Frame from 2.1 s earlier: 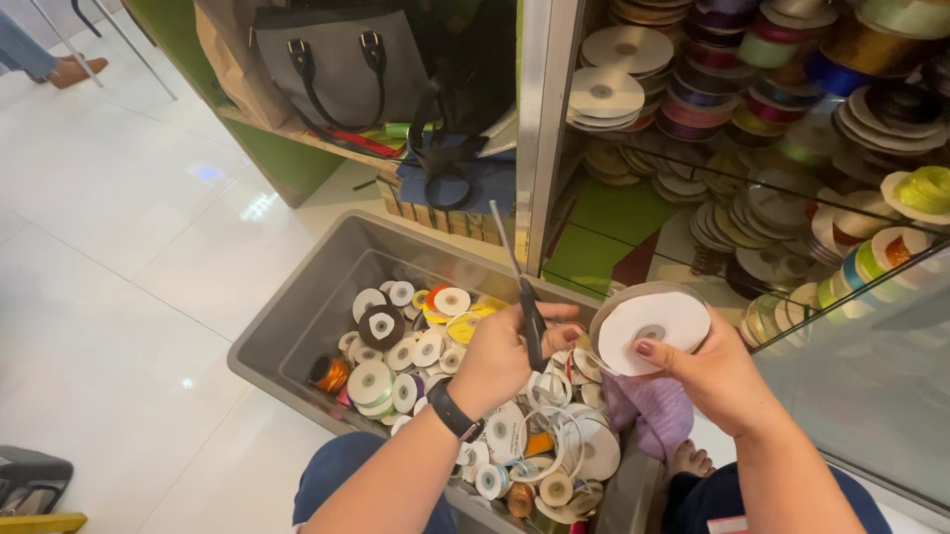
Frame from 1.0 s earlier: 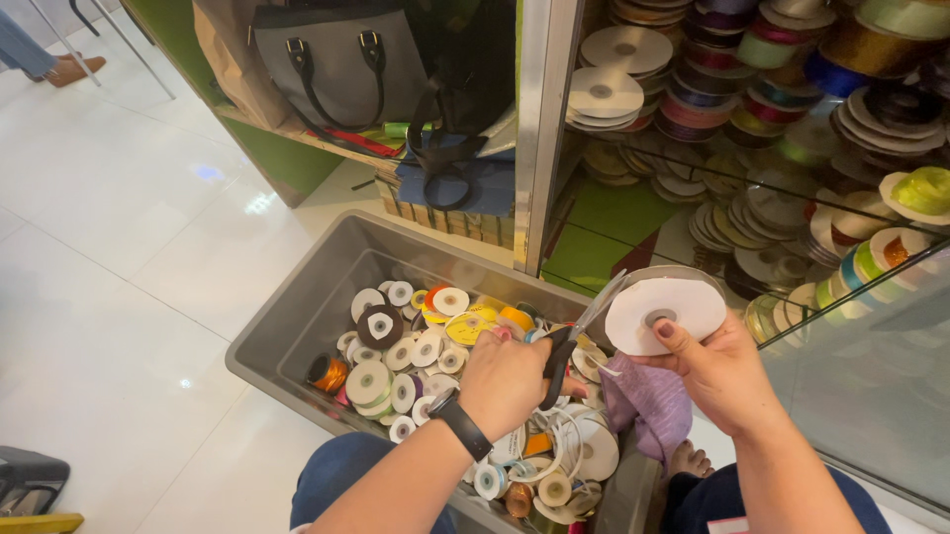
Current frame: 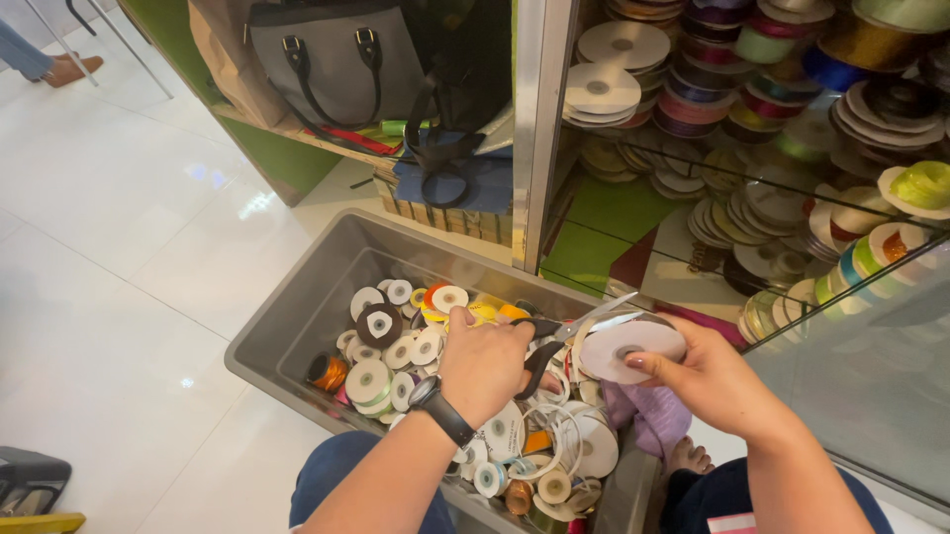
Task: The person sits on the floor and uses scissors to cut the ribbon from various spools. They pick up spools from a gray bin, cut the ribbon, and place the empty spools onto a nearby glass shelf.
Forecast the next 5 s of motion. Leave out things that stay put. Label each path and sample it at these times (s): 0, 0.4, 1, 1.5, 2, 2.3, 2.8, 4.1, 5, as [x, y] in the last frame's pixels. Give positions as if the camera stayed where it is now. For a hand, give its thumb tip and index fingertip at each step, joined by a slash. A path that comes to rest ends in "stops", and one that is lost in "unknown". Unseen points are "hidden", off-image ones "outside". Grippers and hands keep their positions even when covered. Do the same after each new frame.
plain white ribbon spool: [631, 352] [622, 366] [645, 310] [642, 324] [633, 342] [625, 357] [648, 321] [617, 365] [645, 338]
left hand: [526, 371]/[521, 354] [534, 382]/[511, 363] [594, 382]/[541, 370] [572, 381]/[526, 360] [559, 377]/[526, 357] [517, 366]/[509, 354] [588, 383]/[545, 365] [520, 366]/[510, 353] [588, 384]/[523, 362]
right hand: [629, 357]/[628, 336] [625, 371]/[614, 365] [637, 310]/[649, 288] [630, 331]/[645, 308] [623, 351]/[629, 328] [622, 363]/[618, 350] [627, 319]/[639, 295] [610, 377]/[607, 370] [630, 347]/[627, 328]

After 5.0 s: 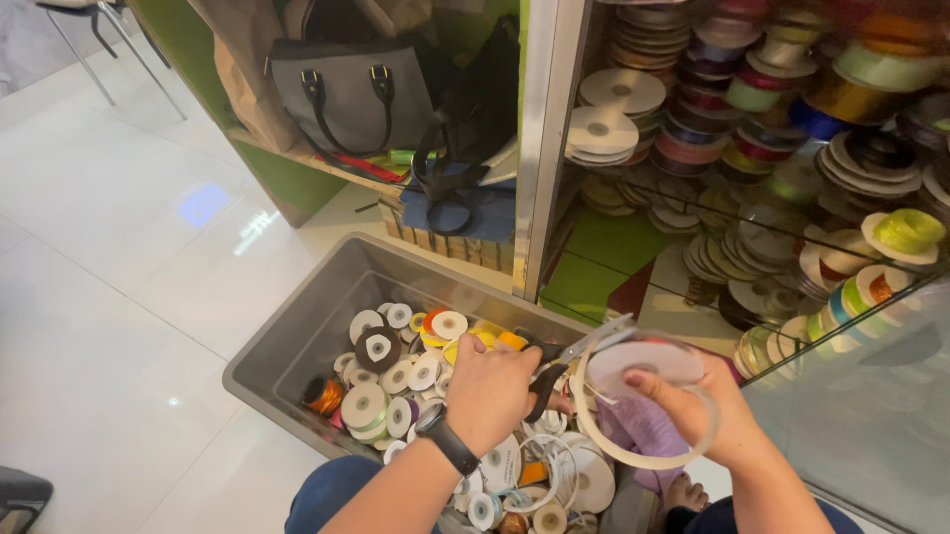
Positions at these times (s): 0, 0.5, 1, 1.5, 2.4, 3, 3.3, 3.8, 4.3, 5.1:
black-handled scissors: [564, 359] [567, 373] [477, 303] [491, 313] [475, 298] [476, 294] [484, 295] [481, 294] [504, 328] [487, 316]
plain white ribbon spool: [641, 369] [639, 384] [652, 348] [633, 123] [596, 132] stops
white spool printed JAPAN QUALITY: [500, 461] [500, 461] [500, 461] [500, 461] [500, 461] [500, 461] [487, 448] [512, 398] [592, 325] [576, 349]
left hand: [585, 413]/[522, 390] [559, 415]/[519, 393] [492, 343]/[455, 350] [476, 354]/[464, 360] [469, 337]/[458, 346] [513, 334]/[473, 326] [520, 336]/[481, 330] [532, 328]/[499, 308] [571, 371]/[559, 345] [552, 349]/[556, 324]
right hand: [627, 378]/[624, 359] [627, 395]/[622, 394] [668, 354]/[668, 323] [653, 130]/[651, 109] [672, 140]/[672, 106] [492, 440]/[518, 444] [495, 473]/[503, 434] [547, 405]/[525, 391] [615, 349]/[654, 322] [582, 376]/[585, 359]

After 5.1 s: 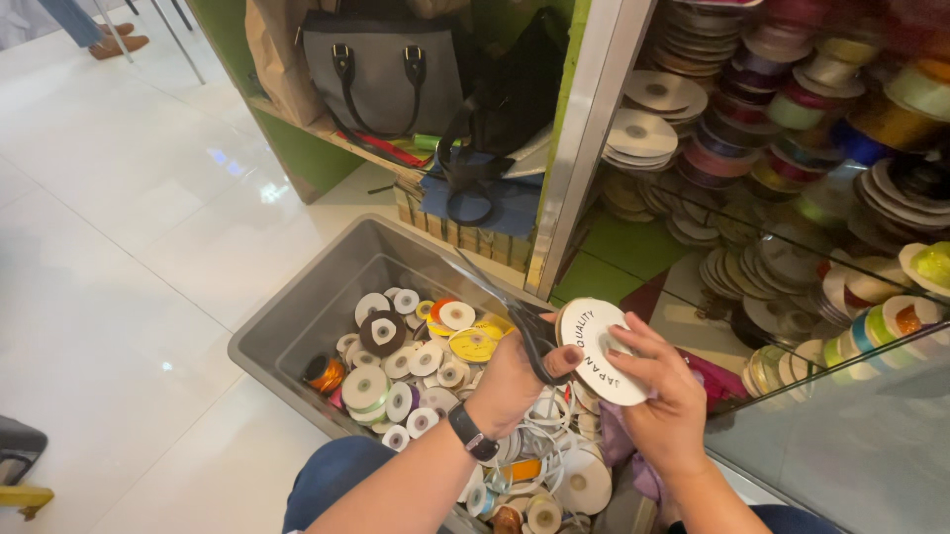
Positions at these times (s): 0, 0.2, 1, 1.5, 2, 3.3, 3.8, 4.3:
black-handled scissors: [514, 309] [504, 298] [593, 365] [583, 361] [572, 354] [561, 355] [570, 361] [567, 348]
white spool printed JAPAN QUALITY: [606, 350] [595, 339] [682, 330] [667, 337] [653, 339] [636, 373] [647, 366] [644, 340]
left hand: [580, 347]/[581, 323] [570, 341]/[567, 326] [617, 432]/[566, 381] [603, 417]/[563, 379] [585, 399]/[544, 377] [500, 367]/[511, 374] [524, 379]/[524, 377] [588, 404]/[542, 377]
right hand: [604, 378]/[611, 361] [600, 407]/[617, 347] [686, 331]/[686, 312] [664, 340]/[675, 319] [640, 339]/[676, 323] [621, 375]/[635, 360] [629, 380]/[648, 348] [633, 349]/[662, 326]

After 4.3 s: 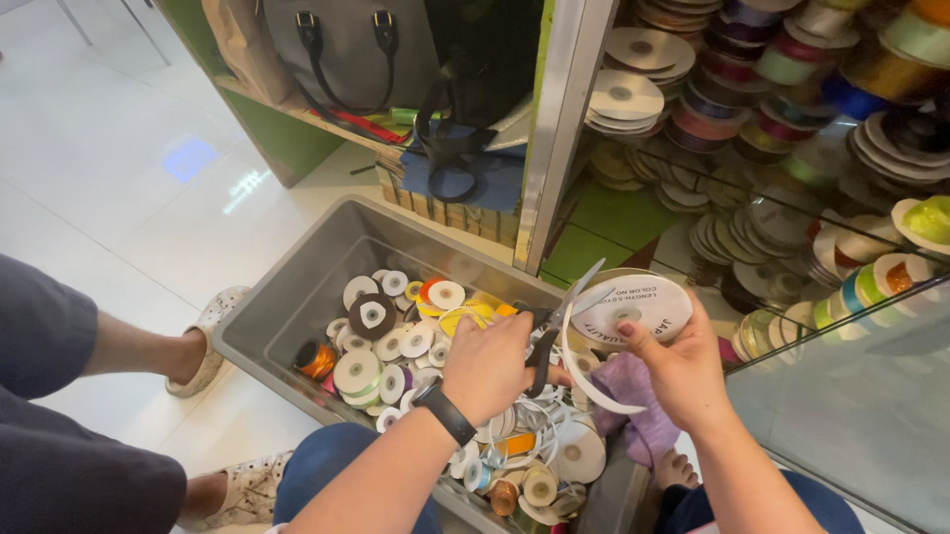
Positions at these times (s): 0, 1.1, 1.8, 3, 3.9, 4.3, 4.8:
black-handled scissors: [552, 323] [547, 330] [554, 329] [546, 334] [506, 280] [533, 302] [554, 332]
white spool printed JAPAN QUALITY: [629, 311] [618, 332] [628, 315] [608, 345] [629, 319] [618, 320] [645, 332]
left hand: [575, 379]/[529, 353] [544, 373]/[511, 348] [569, 372]/[533, 354] [490, 343]/[509, 336] [538, 315]/[539, 282] [592, 361]/[565, 336] [567, 393]/[514, 352]
right hand: [620, 321]/[649, 296] [612, 345]/[625, 319] [611, 325]/[635, 306] [613, 359]/[597, 348] [622, 328]/[629, 301] [621, 322]/[620, 300] [647, 327]/[648, 307]

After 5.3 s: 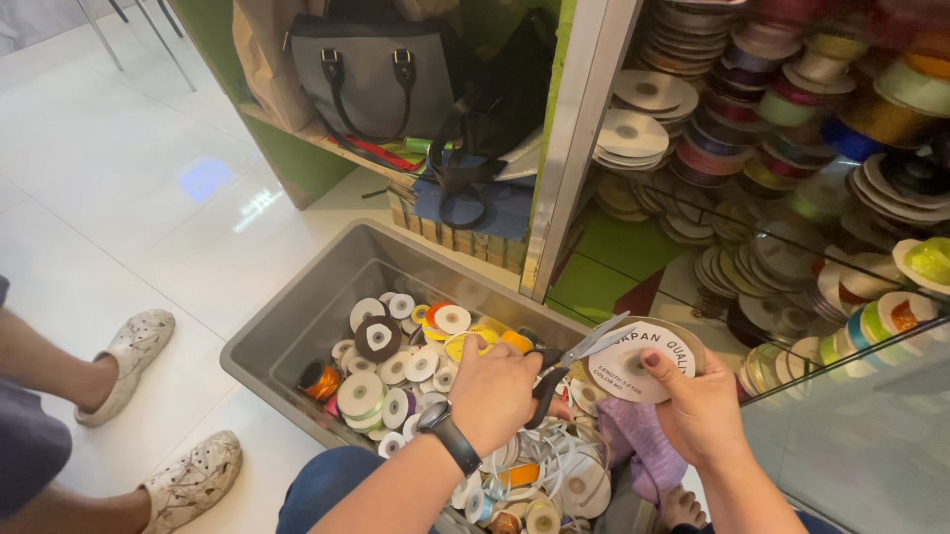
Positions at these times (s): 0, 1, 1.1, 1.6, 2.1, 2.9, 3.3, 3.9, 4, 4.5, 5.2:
black-handled scissors: [564, 363] [558, 363] [557, 364] [551, 363] [532, 331] [577, 369] [574, 369] [562, 362] [559, 362] [556, 364] [552, 366]
white spool printed JAPAN QUALITY: [646, 362] [632, 384] [637, 386] [636, 376] [622, 362] [657, 348] [662, 348] [638, 363] [637, 364] [636, 364] [611, 391]
left hand: [581, 417]/[524, 388] [506, 374]/[509, 377] [496, 373]/[509, 378] [501, 372]/[508, 374] [591, 385]/[570, 372] [600, 440]/[549, 399] [590, 425]/[545, 413] [573, 418]/[529, 391] [571, 417]/[528, 393] [552, 411]/[520, 394] [529, 400]/[511, 359]
right hand: [649, 356]/[648, 328] [618, 378]/[621, 365] [619, 376]/[623, 364] [616, 376]/[634, 363] [618, 351]/[622, 338] [649, 352]/[660, 321] [646, 348]/[672, 318] [614, 369]/[636, 346] [610, 369]/[632, 346] [605, 370]/[627, 346] [587, 399]/[597, 367]

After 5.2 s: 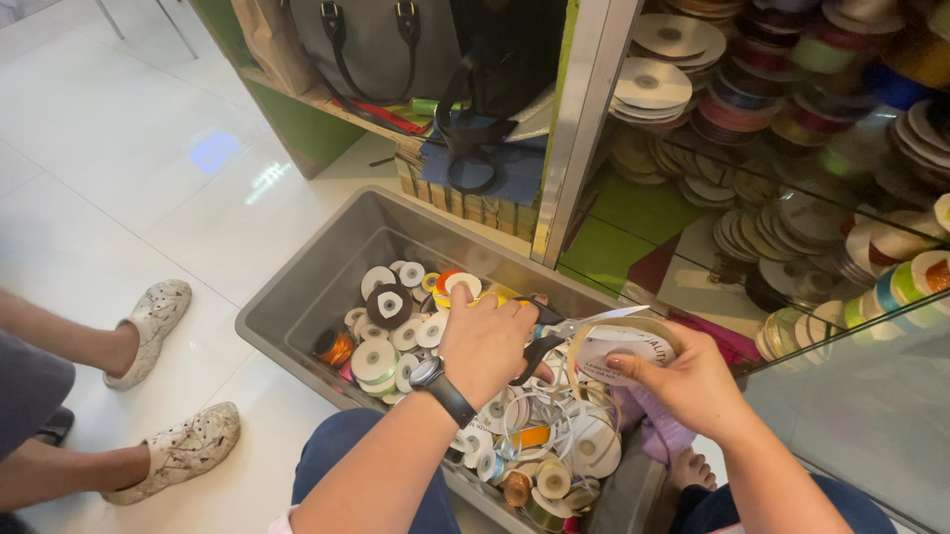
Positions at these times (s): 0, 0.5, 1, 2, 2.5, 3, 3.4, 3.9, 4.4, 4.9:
black-handled scissors: [564, 329] [564, 333] [570, 326] [580, 330] [569, 322] [568, 333] [567, 336] [561, 352] [572, 361] [548, 301]
white spool printed JAPAN QUALITY: [625, 353] [618, 356] [643, 326] [653, 318] [645, 325] [628, 352] [625, 356] [618, 369] [610, 389] [630, 333]
left hand: [541, 362]/[522, 322] [507, 341]/[519, 330] [523, 353]/[533, 348] [594, 395]/[547, 365] [585, 376]/[540, 349] [572, 403]/[518, 348] [562, 386]/[516, 355] [546, 406]/[505, 372] [534, 385]/[531, 366] [596, 357]/[575, 329]
right hand: [600, 360]/[610, 329] [602, 369]/[608, 342] [617, 345]/[637, 317] [642, 321]/[657, 300] [627, 339]/[645, 318] [622, 362]/[619, 348] [621, 366]/[619, 354] [614, 380]/[612, 374] [606, 399]/[599, 384] [615, 350]/[642, 294]

